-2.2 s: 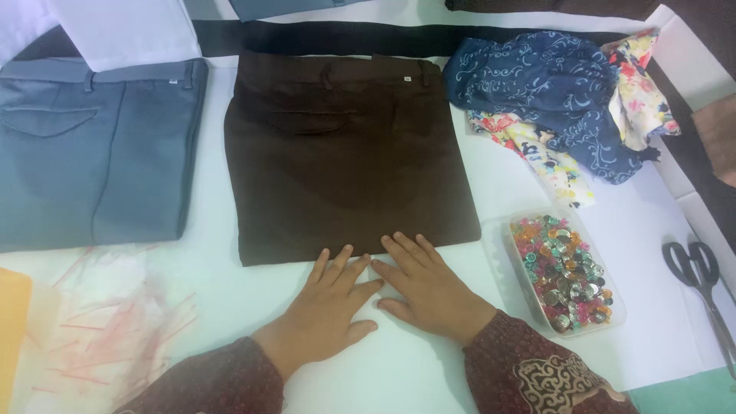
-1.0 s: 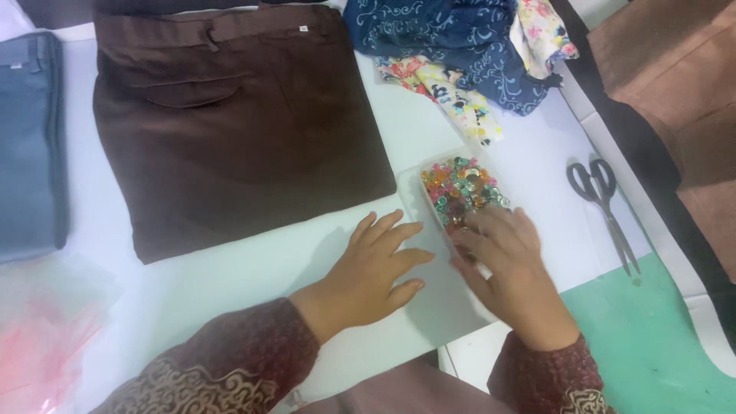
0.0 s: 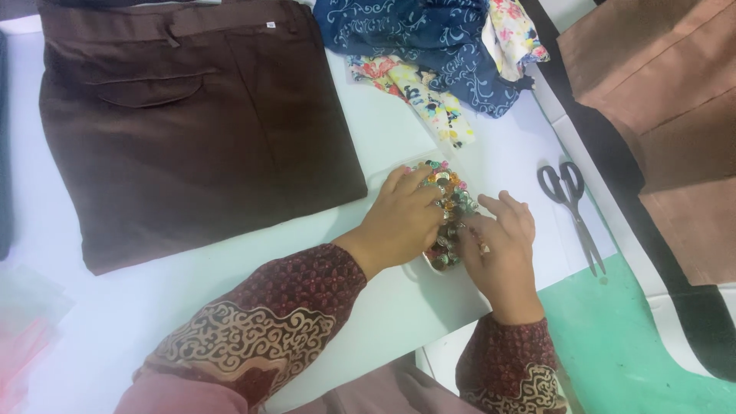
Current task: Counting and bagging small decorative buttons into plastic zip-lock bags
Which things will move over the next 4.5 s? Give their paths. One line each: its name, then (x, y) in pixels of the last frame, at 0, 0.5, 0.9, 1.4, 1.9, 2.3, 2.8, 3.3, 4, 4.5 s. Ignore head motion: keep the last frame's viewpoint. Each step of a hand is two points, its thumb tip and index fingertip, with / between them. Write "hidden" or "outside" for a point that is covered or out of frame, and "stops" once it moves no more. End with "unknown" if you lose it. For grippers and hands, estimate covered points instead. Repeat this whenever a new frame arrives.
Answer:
round silver button: hidden hidden hidden hidden hidden hidden hidden (334, 286) (287, 278) (284, 285)
left hand: (435, 221)/(433, 218) (316, 278)/(313, 289) (270, 300)/(269, 298) (270, 306)/(271, 300) (333, 319)/(328, 307) (432, 250)/(428, 242) (427, 236)/(422, 236) (301, 262)/(304, 261) (251, 283)/(253, 285) (268, 305)/(270, 292)
right hand: (465, 230)/(468, 225) (360, 290)/(362, 288) (294, 299)/(294, 292) (284, 292)/(288, 281) (378, 294)/(373, 281) (451, 248)/(452, 239) (447, 241)/(446, 240) (342, 279)/(339, 277) (301, 270)/(297, 271) (298, 280)/(298, 281)

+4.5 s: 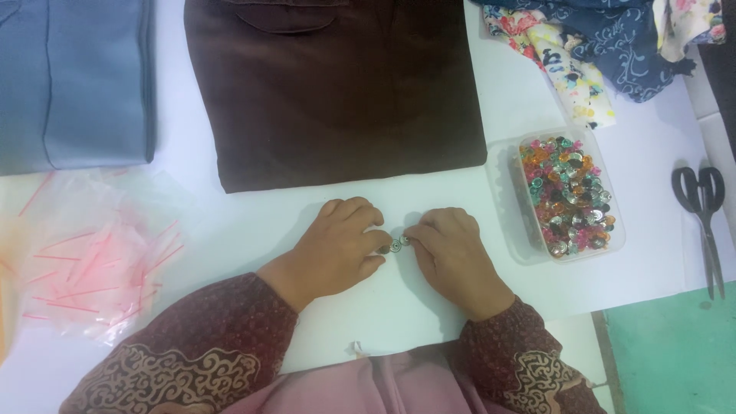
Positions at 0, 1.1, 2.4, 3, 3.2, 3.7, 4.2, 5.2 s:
round silver button: hidden hidden hidden hidden hidden (435, 258) (385, 235) hidden
left hand: (380, 255)/(381, 243) (382, 244)/(377, 239) (557, 221)/(561, 215) (571, 211)/(563, 216) (581, 211)/(569, 216) (352, 237)/(352, 236) (357, 248)/(355, 245) (539, 246)/(535, 243)
right hand: (416, 237)/(411, 238) (406, 241)/(406, 238) (579, 237)/(593, 229) (594, 233)/(605, 231) (596, 244)/(603, 239) (440, 261)/(438, 253) (382, 241)/(386, 233) (621, 228)/(618, 216)

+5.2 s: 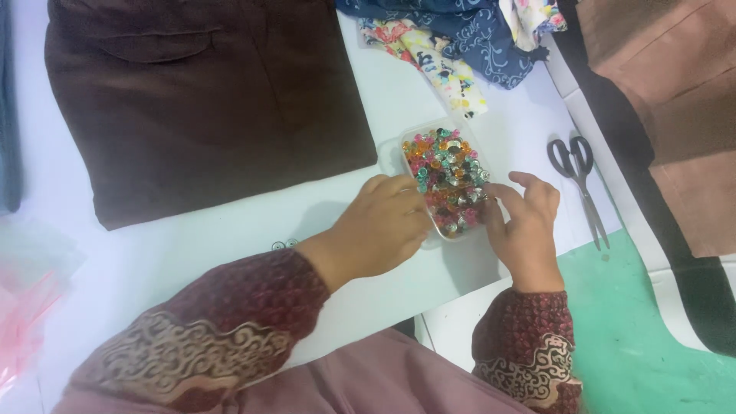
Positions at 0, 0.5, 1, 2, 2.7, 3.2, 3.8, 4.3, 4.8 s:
left hand: (423, 230)/(420, 228) (458, 201)/(456, 197) (465, 198)/(460, 194) (256, 252)/(256, 245) (249, 260)/(254, 252) (283, 271)/(285, 259) (411, 229)/(410, 221) (452, 202)/(448, 193) (436, 185)/(431, 185)
right hand: (496, 202)/(490, 191) (486, 200)/(482, 190) (493, 199)/(493, 200) (311, 233)/(311, 234) (305, 245)/(297, 231) (343, 266)/(339, 248) (467, 200)/(464, 187) (464, 200)/(468, 203) (458, 189)/(457, 178)

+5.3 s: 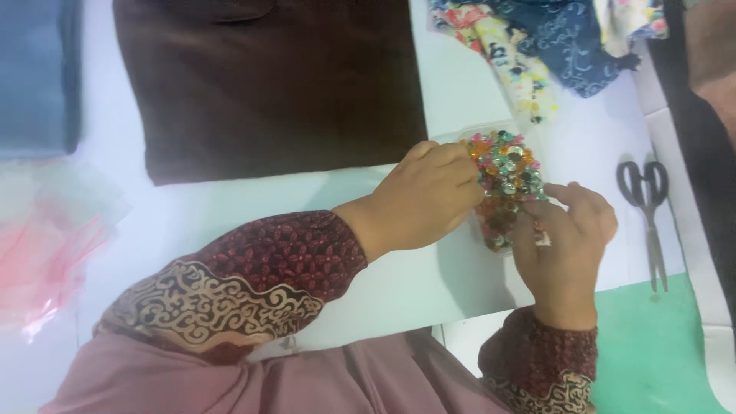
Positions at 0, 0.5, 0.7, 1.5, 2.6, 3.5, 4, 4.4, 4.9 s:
round silver button: hidden hidden (276, 225) (283, 232) (281, 240) (281, 241) (279, 242) hidden hidden
round silver button: hidden (352, 239) (320, 219) (306, 216) (311, 221) stops
left hand: (465, 193)/(456, 206) (284, 220)/(279, 225) (270, 219)/(264, 222) (275, 240)/(271, 238) (274, 244)/(280, 235) (272, 242)/(273, 239) (270, 243)/(273, 240) (294, 301)/(309, 266) (288, 284)/(301, 256)
right hand: (531, 212)/(525, 208) (360, 236)/(356, 237) (326, 216)/(328, 222) (325, 207)/(313, 210) (336, 243)/(323, 212) (335, 236)/(331, 212) (330, 235)/(323, 214) (332, 234)/(325, 215) (341, 228)/(340, 218)

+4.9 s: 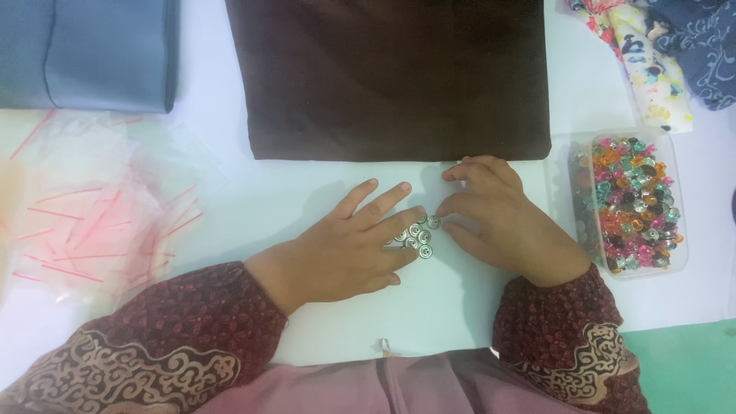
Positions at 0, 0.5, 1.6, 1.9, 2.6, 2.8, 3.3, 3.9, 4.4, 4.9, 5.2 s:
small clear zip-lock bag: hidden hidden hidden (49, 225) (373, 190) (396, 166) (382, 146) (349, 171) (386, 145) (372, 143) (359, 149)
left hand: (396, 283)/(410, 253) (374, 358)/(369, 364) (143, 314)/(92, 256) (149, 302)/(100, 249) (356, 200)/(363, 192) (374, 179)/(375, 181) (340, 154)/(345, 159) (382, 210)/(379, 198) (376, 206)/(372, 197) (369, 200)/(373, 195) (368, 195)/(373, 197)
right hand: (447, 226)/(448, 215) (433, 245)/(421, 220) (50, 237)/(40, 221) (67, 234)/(64, 238) (396, 197)/(388, 193) (429, 159)/(422, 156) (425, 160)/(420, 149) (389, 188)/(384, 190) (372, 205)/(377, 210) (377, 210)/(380, 200) (375, 202)/(383, 192)

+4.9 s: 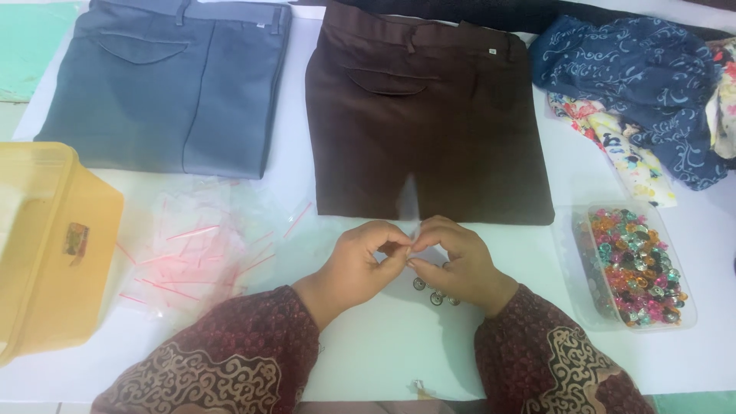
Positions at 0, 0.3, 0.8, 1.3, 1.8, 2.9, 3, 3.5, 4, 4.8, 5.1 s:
small clear zip-lock bag: (409, 207) (400, 211) (389, 212) (402, 215) (406, 221) (424, 260) (422, 260) (426, 260) (420, 266) (428, 263) (430, 260)
left hand: (406, 250)/(410, 245) (406, 246)/(410, 246) (399, 244)/(409, 233) (369, 204)/(368, 176) (375, 208)/(375, 201) (423, 270)/(434, 233) (421, 274)/(433, 232) (420, 276)/(433, 234) (418, 274)/(425, 243) (425, 265)/(432, 238) (420, 270)/(431, 242)
right hand: (411, 259)/(415, 251) (410, 253)/(416, 245) (419, 242)/(425, 236) (431, 232)/(431, 232) (438, 231)/(441, 230) (417, 250)/(421, 251) (413, 261)/(417, 250) (419, 254)/(420, 251) (417, 260)/(416, 261) stops

